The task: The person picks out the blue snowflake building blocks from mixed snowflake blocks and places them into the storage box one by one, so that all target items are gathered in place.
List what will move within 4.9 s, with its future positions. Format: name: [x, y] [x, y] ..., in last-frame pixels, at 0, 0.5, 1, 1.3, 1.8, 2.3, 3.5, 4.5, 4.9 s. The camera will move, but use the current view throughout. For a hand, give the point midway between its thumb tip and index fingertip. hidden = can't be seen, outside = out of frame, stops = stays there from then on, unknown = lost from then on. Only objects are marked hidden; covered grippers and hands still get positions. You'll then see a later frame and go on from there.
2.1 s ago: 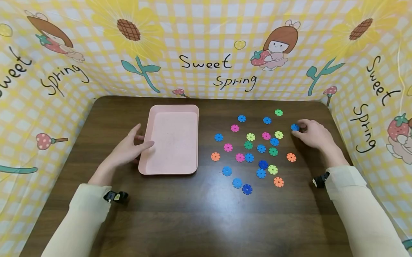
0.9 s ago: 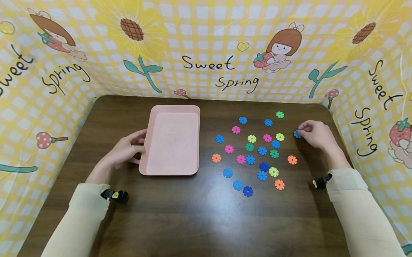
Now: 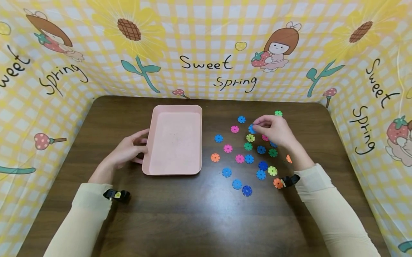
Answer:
blue snowflake block: [252, 129] [217, 137] [183, 147] [172, 155] [168, 155] stops
right hand: [246, 127] [211, 134] [177, 143] [166, 151] [161, 157] [163, 157] [216, 164] [220, 172] [219, 170]

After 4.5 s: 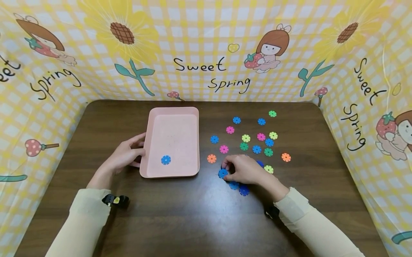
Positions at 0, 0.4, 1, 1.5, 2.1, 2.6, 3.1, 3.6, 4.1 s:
blue snowflake block: [223, 173] [221, 173] [206, 161] [184, 147] [165, 146] [166, 149] stops
right hand: [216, 173] [216, 171] [201, 159] [181, 146] [162, 144] [162, 147] [161, 148] [177, 141] [200, 132]

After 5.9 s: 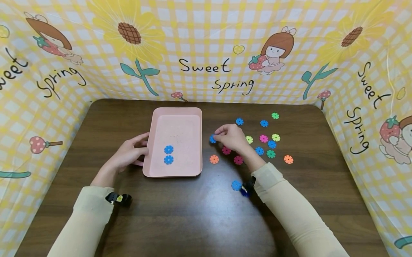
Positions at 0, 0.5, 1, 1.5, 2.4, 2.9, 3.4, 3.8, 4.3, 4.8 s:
blue snowflake block: [213, 139] [200, 132] [180, 133] [171, 137] stops
right hand: [207, 136] [196, 129] [177, 131] [168, 135] [169, 136] [191, 142] [212, 158] [222, 172] [228, 181] [229, 184]

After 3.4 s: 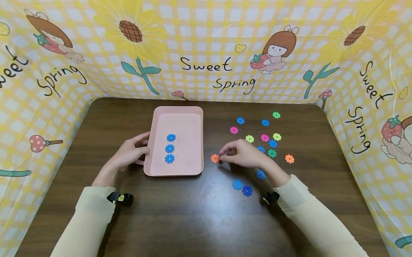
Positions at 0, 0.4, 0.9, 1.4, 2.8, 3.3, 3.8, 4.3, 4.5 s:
blue snowflake block: [238, 184] [238, 184] [238, 184] [237, 183] [224, 170] [208, 146] [189, 130] [176, 124] [174, 125]
right hand: [213, 157] [223, 171] [229, 181] [230, 183] [219, 167] [204, 144] [186, 129] [173, 123] [171, 124]

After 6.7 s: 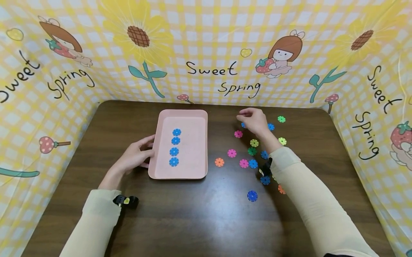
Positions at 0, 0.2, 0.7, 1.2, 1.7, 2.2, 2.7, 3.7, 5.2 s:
blue snowflake block: [244, 125] [244, 125] [244, 123] [245, 123] [241, 122] [227, 117] [202, 116] [179, 122] [178, 123]
right hand: [231, 115] [236, 117] [238, 124] [239, 123] [236, 119] [223, 116] [198, 115] [175, 120] [245, 112]

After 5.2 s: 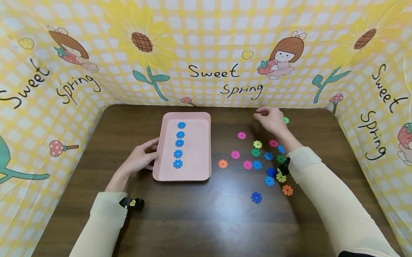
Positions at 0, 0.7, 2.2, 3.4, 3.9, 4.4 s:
blue snowflake block: hidden [273, 127] [241, 131] [196, 163] stops
right hand: [247, 114] [266, 127] [237, 128] [190, 159] [199, 152] [225, 149]

